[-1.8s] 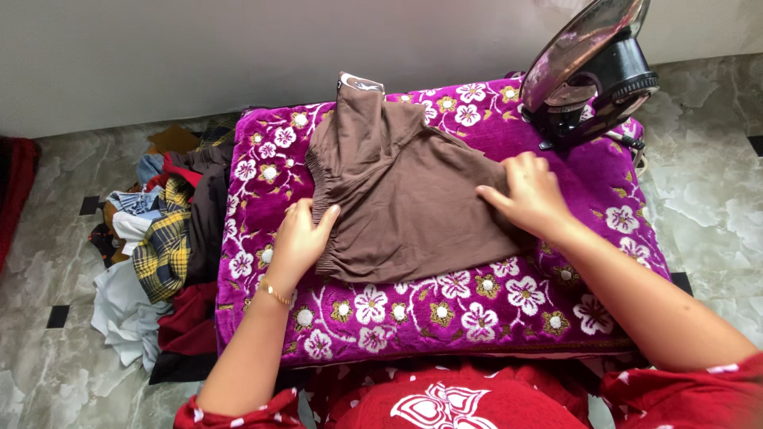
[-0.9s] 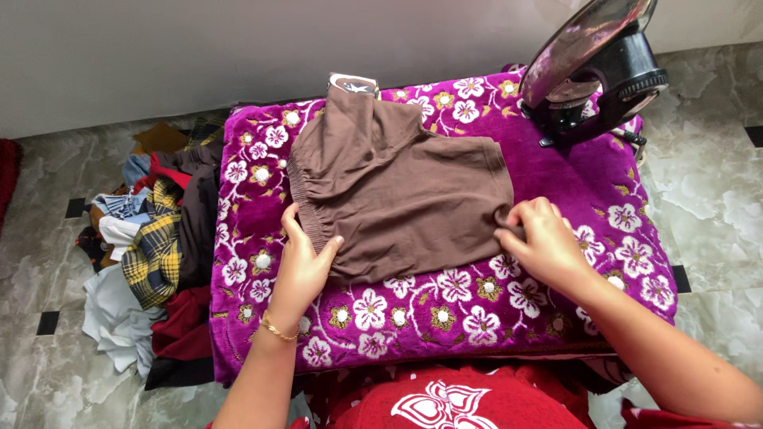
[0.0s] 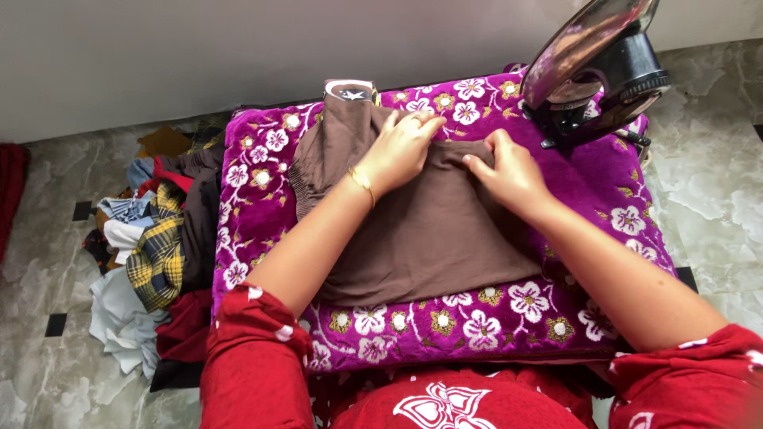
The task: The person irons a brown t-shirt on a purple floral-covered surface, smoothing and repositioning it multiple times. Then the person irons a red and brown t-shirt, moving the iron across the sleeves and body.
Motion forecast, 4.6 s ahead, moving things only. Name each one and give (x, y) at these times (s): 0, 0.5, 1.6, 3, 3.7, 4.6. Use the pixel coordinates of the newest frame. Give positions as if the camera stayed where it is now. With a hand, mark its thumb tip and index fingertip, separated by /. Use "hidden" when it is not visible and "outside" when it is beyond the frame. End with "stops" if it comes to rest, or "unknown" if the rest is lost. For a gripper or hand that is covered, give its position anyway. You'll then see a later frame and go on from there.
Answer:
brown shorts with Avengers print: (405, 205) (391, 202) (385, 196) (391, 202) (384, 198) (382, 189)
black and chrome clothes iron: (594, 74) (594, 74) (463, 228) (386, 192) (407, 170) (389, 226)
left hand: (424, 141)/(442, 119) (459, 212)/(450, 160) (317, 204)/(298, 207) (304, 211)/(283, 202) (304, 249)/(291, 227) (305, 255)/(291, 228)
right hand: (467, 159)/(491, 149) (489, 199)/(519, 161) (440, 237)/(429, 181) (361, 215)/(350, 165) (361, 202)/(387, 158) (342, 265)/(373, 223)

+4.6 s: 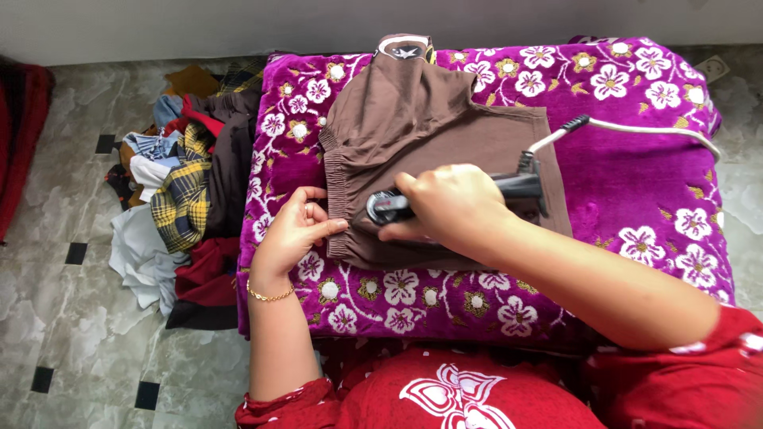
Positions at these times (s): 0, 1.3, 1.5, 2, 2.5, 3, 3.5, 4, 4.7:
brown shorts with Avengers print: (429, 164) (433, 171) (429, 170) (428, 166) (435, 165) (441, 180) stops
black and chrome clothes iron: (451, 205) (561, 236) (505, 181) (536, 246) (586, 168) (664, 128) (606, 170) (488, 165) (475, 169)
left hand: (342, 225)/(329, 195) (347, 224)/(333, 197) (346, 223)/(334, 196) (331, 218)/(321, 197) (444, 256)/(433, 230) (561, 276)/(564, 270) (383, 205)/(349, 202) (364, 209)/(334, 209) (356, 208)/(343, 214)
right hand: (387, 240)/(423, 200) (506, 265)/(533, 211) (449, 203)/(482, 160) (483, 290)/(503, 233) (524, 176)/(563, 129) (643, 114)/(713, 75) (542, 180)/(582, 124) (432, 189)/(461, 143) (418, 201)/(452, 155)

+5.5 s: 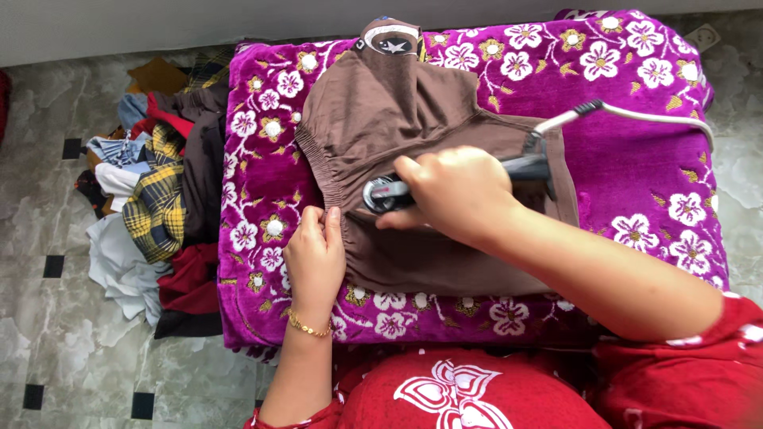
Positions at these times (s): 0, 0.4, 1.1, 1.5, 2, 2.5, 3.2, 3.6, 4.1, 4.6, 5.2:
black and chrome clothes iron: (453, 193) (501, 262) (551, 243) (459, 163) (506, 250) (464, 237) (499, 258) (548, 163) (563, 234) (450, 155) (517, 254)
left hand: (334, 209)/(327, 223) (333, 212)/(327, 227) (332, 212)/(326, 225) (329, 208)/(325, 221) (328, 209)/(324, 224) (327, 208)/(323, 224) (327, 210)/(322, 223) (326, 209)/(321, 225) (324, 209)/(322, 225) (327, 207)/(322, 220) (317, 209)/(315, 222)
right hand: (387, 229)/(424, 184) (439, 322)/(464, 260) (493, 283)/(519, 224) (398, 197)/(433, 145) (447, 304)/(474, 250) (399, 279)/(428, 226) (437, 314)/(460, 256) (484, 189)/(524, 138) (509, 271)/(528, 212) (393, 191)/(423, 139) (452, 306)/(483, 251)

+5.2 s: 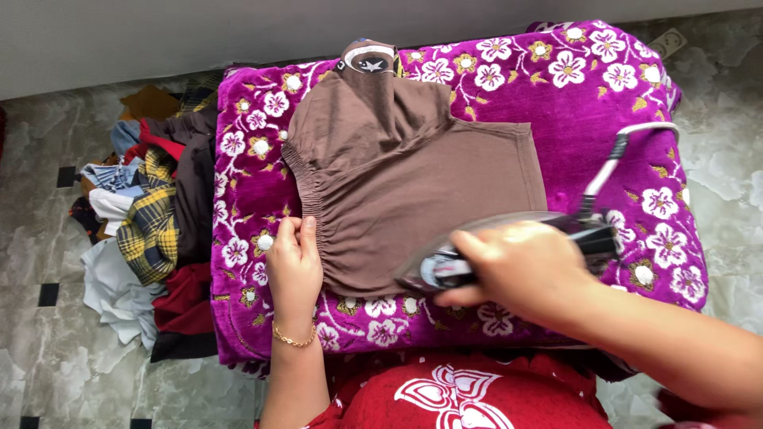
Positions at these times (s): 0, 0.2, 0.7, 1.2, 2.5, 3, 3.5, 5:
brown shorts with Avengers print: (405, 181) (405, 183) (405, 189) (410, 188) (356, 239) (356, 236) (366, 239) (394, 230)
black and chrome clothes iron: (503, 253) (436, 253) (554, 258) (532, 145) (626, 49) (613, 43) (613, 43) (626, 49)
left hand: (310, 218)/(309, 231) (314, 218)/(310, 233) (341, 229)/(322, 226) (462, 300)/(461, 274) (288, 210)/(264, 200) (318, 188)/(287, 171) (312, 189)/(337, 188) (318, 211)/(302, 175)
right hand: (443, 306)/(470, 252) (375, 311)/(407, 258) (496, 294)/(526, 245) (467, 159)/(509, 114) (631, 76)/(654, 47) (431, 146)/(433, 115) (476, 184)/(474, 174) (605, 102)/(663, 64)

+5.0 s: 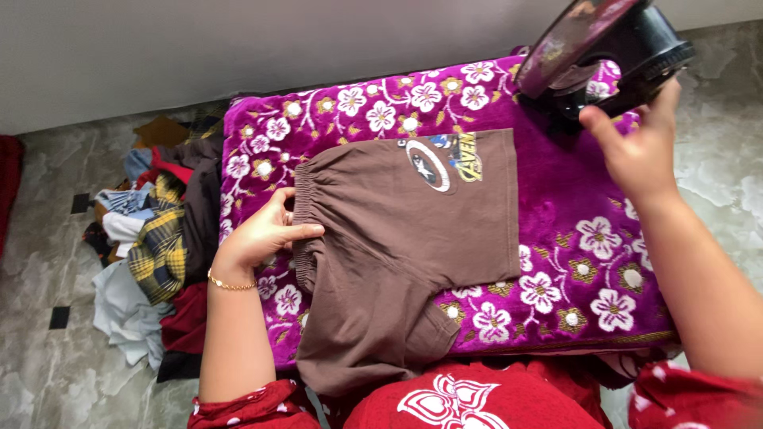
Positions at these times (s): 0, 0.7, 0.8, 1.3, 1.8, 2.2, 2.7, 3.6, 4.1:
black and chrome clothes iron: (602, 66) (470, 221) (445, 198) (456, 236) (388, 201) (468, 257) (397, 229) (415, 139) (474, 235)
left hand: (320, 227)/(304, 194) (313, 217)/(308, 194) (317, 216)/(311, 194) (313, 217)/(305, 196) (312, 213)/(304, 191) (312, 218)/(304, 196) (309, 216)/(302, 195) (307, 204)/(306, 192) (306, 204)/(303, 192)
right hand: (588, 115)/(640, 78) (426, 205)/(428, 154) (398, 182)/(402, 137) (413, 228)/(410, 171) (336, 188)/(343, 138) (431, 274)/(418, 211) (352, 237)/(346, 184) (365, 139)/(375, 96) (434, 261)/(435, 200)

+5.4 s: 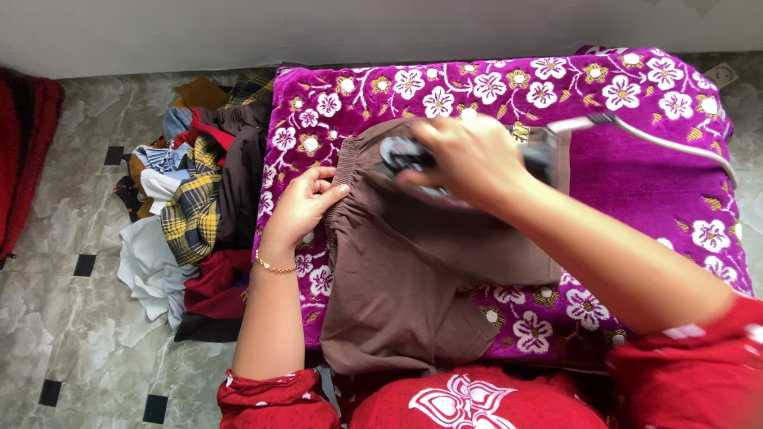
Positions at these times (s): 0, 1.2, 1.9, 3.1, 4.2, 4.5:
black and chrome clothes iron: (459, 169) (475, 139) (483, 128) (494, 226) (551, 265) (543, 151)
right hand: (398, 184)/(424, 135) (418, 148)/(441, 109) (424, 131)/(463, 96) (438, 229)/(469, 192) (499, 283)/(528, 238) (482, 149)/(527, 110)

